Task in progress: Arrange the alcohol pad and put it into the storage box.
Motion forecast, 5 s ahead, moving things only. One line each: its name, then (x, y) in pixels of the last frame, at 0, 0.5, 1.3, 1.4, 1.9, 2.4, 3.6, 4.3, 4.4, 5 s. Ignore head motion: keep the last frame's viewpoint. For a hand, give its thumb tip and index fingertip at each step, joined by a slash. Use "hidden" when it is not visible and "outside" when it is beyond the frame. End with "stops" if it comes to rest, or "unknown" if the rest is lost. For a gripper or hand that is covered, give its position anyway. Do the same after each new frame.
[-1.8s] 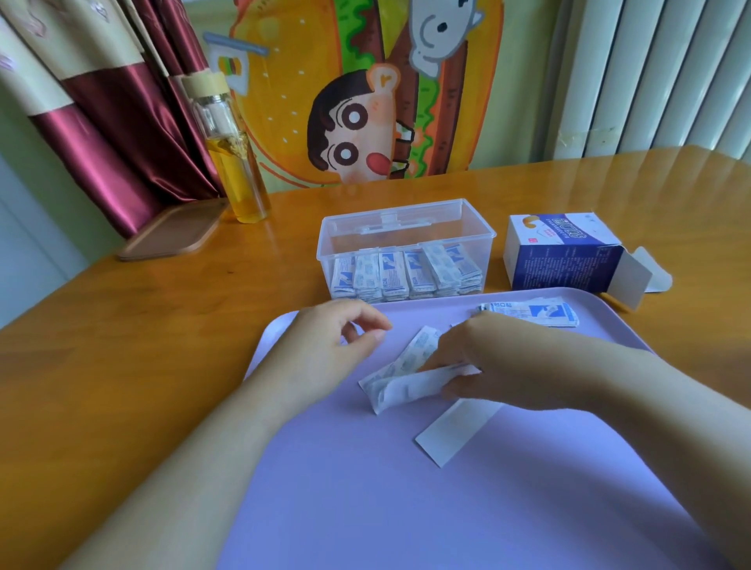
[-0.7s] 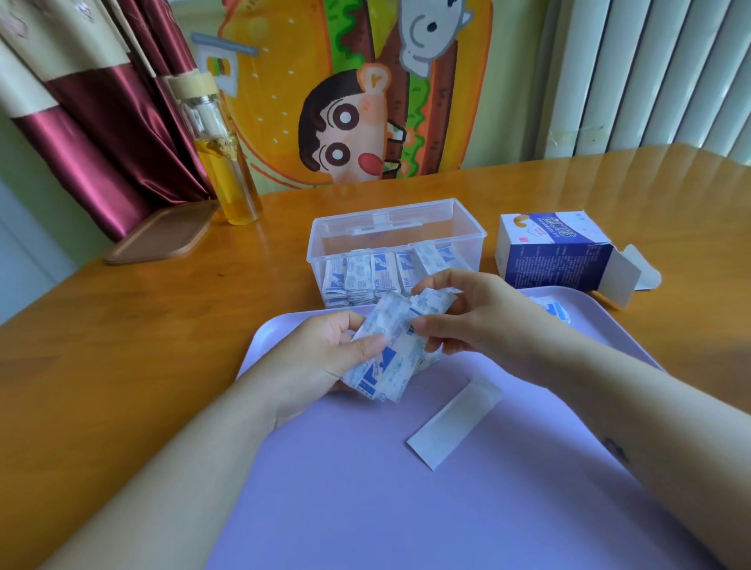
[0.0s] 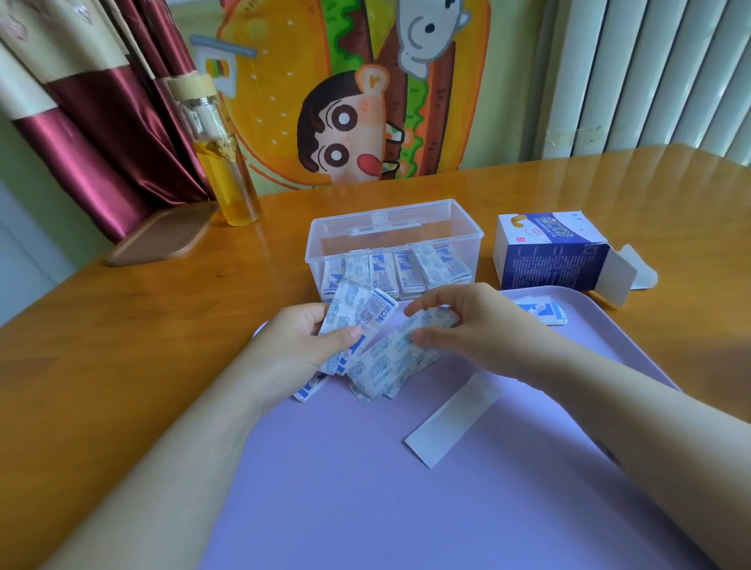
small bunch of blue-and-white pad packets: (361, 323) (396, 348) (390, 346) (378, 345) (336, 365) (328, 363) (386, 294) (447, 233) (450, 236) (453, 266)
single white-backed pad packet: (453, 421) (453, 421) (453, 421) (453, 421) (450, 421) (465, 417) (391, 288) (447, 232) (450, 235) hidden
left hand: (361, 326)/(370, 322) (394, 354)/(399, 340) (385, 323)/(393, 306) (371, 325)/(378, 317) (330, 348)/(341, 351) (348, 368)/(343, 317) (404, 284)/(421, 300) (419, 207)/(434, 224) (428, 226)/(438, 241) (438, 249)/(441, 254)
right hand: (405, 331)/(401, 314) (427, 338)/(396, 308) (411, 308)/(409, 305) (422, 338)/(417, 328) (462, 427)/(450, 412) (463, 428)/(452, 412) (408, 270)/(405, 282) (443, 217)/(434, 209) (441, 222)/(430, 214) (440, 205)/(426, 203)

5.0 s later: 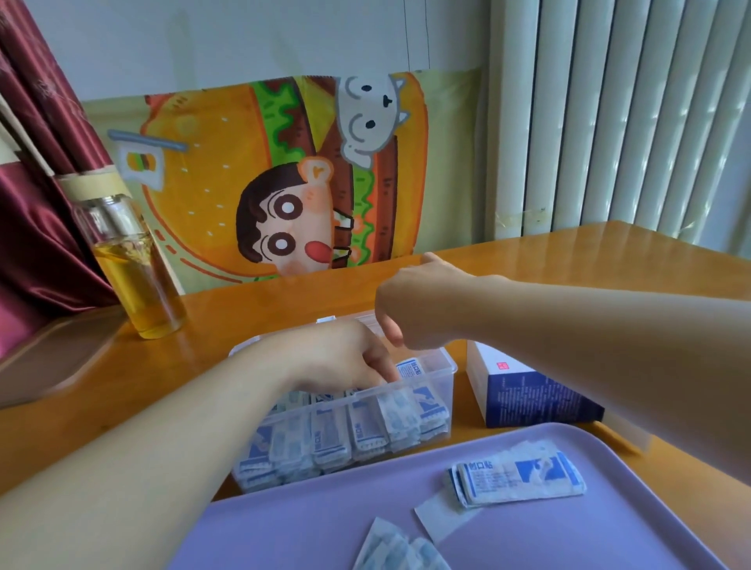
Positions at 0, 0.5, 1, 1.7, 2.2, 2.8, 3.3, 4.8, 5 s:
thick stack of blue-and-white pad packets: (518, 477) (518, 477) (547, 497) (384, 493) (416, 480) (442, 467) (389, 556) outside outside
left hand: (400, 381)/(404, 388) (365, 315)/(407, 319) (385, 518)/(433, 561) (295, 431)/(372, 480) (318, 489)/(340, 466) (335, 502)/(369, 483) (377, 521)/(392, 510) (311, 493)/(357, 441) (351, 540)/(393, 480)
right hand: (396, 321)/(380, 315) (468, 397)/(458, 408) (523, 528)/(512, 467) (393, 507)/(401, 495) (417, 475)/(415, 483) (427, 475)/(412, 482) (367, 563)/(350, 531) (390, 566)/outside (392, 556)/outside

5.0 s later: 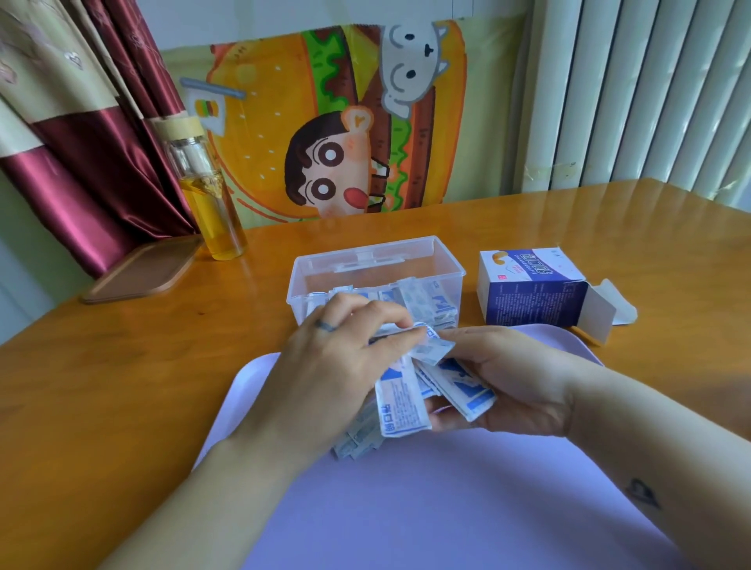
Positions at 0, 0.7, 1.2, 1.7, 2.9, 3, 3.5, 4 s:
thick stack of blue-and-white pad packets: (440, 378) (470, 316) (469, 314) (420, 354) (406, 356) (405, 357) (398, 358) (406, 361)
left hand: (384, 358)/(413, 322) (320, 363)/(362, 338) (334, 397)/(377, 343) (358, 328)/(366, 293) (407, 345)/(418, 329) (407, 346)/(415, 329) (407, 350)/(412, 329) (399, 338)/(424, 319)
right hand: (411, 349)/(384, 356) (453, 313)/(440, 310) (449, 306)/(441, 311) (407, 353)/(396, 370) (406, 339)/(404, 344) (407, 339)/(405, 344) (406, 343)/(409, 347) (415, 333)/(412, 342)

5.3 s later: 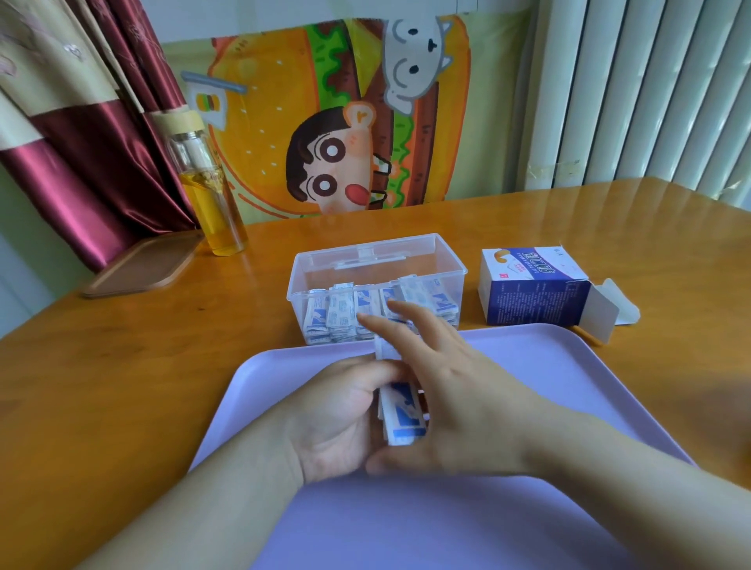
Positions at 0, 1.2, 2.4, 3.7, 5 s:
thick stack of blue-and-white pad packets: (400, 390) (401, 375) (408, 320) (397, 290) (392, 309)
left hand: (412, 363)/(431, 360) (423, 375)/(441, 371) (388, 334)/(417, 327) (381, 288)/(380, 282) (390, 416)/(379, 398)
right hand: (368, 469)/(352, 309) (410, 326)/(387, 317) (424, 311)/(414, 312) (387, 269)/(383, 271) (389, 402)/(371, 370)

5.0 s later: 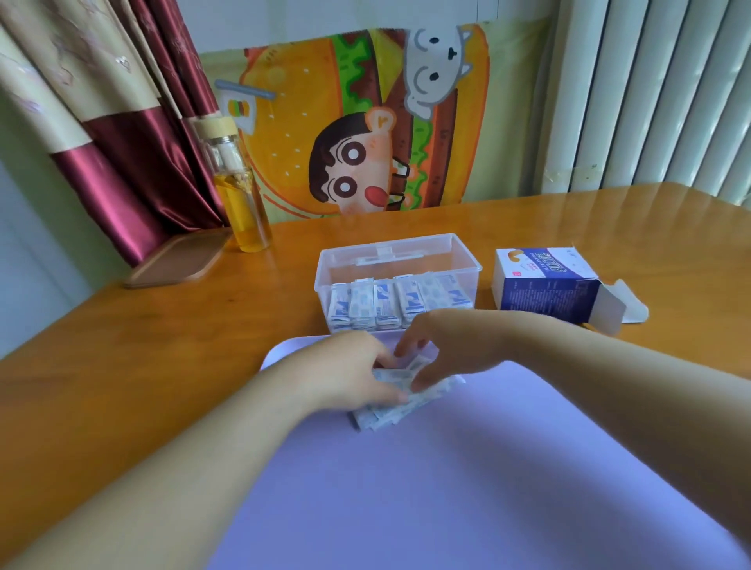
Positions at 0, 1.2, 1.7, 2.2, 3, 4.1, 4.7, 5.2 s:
stack of pale patterned pad packets: (402, 394) (422, 375) (429, 355) (409, 315) (416, 322) (358, 274) (359, 297) (360, 289)
left hand: (408, 397)/(397, 382) (397, 372)/(407, 331) (407, 358)/(423, 346) (424, 314)/(445, 312) (436, 323)/(465, 300) (346, 244)/(364, 250) (356, 271)/(361, 282) (347, 265)/(358, 273)
right hand: (407, 385)/(389, 357) (431, 376)/(433, 364) (438, 346)/(430, 347) (415, 284)/(395, 250) (387, 377)/(391, 231) (379, 269)/(373, 268) (367, 280)/(372, 278) (379, 253)/(374, 254)

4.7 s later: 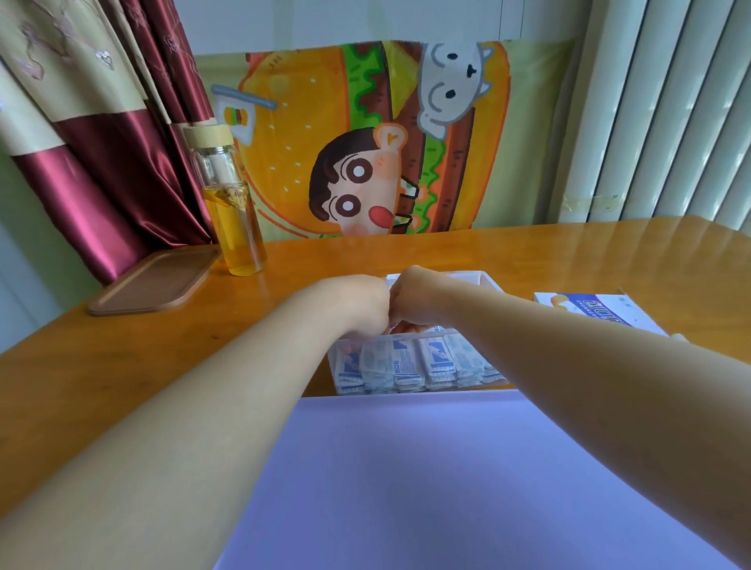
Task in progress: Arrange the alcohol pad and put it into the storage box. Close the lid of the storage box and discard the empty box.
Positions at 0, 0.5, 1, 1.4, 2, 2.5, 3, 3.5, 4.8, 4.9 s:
stack of pale patterned pad packets: (377, 353) (382, 347) (392, 347) (392, 347) (392, 347) (392, 347) (392, 347) (395, 353) (375, 353) (376, 350)
clear plastic storage box lid: (407, 301) (407, 301) (407, 301) (405, 278) (407, 228) (421, 227) (414, 221) (402, 225) stops
left hand: (369, 315)/(375, 327) (361, 308)/(371, 315) (330, 275)/(318, 283) (335, 281)/(339, 286) (317, 233)/(316, 222) (297, 163)/(342, 198) (329, 200)/(323, 182) (332, 236)/(325, 221) (333, 227)/(326, 213) (333, 227)/(325, 212)
right hand: (381, 323)/(386, 320) (399, 294)/(391, 294) (478, 245)/(481, 265) (473, 270)/(471, 277) (475, 244)/(462, 220) (477, 191)/(463, 171) (467, 177)/(463, 177) (367, 331)/(393, 329) (351, 329)/(379, 321) (354, 322)/(382, 318)

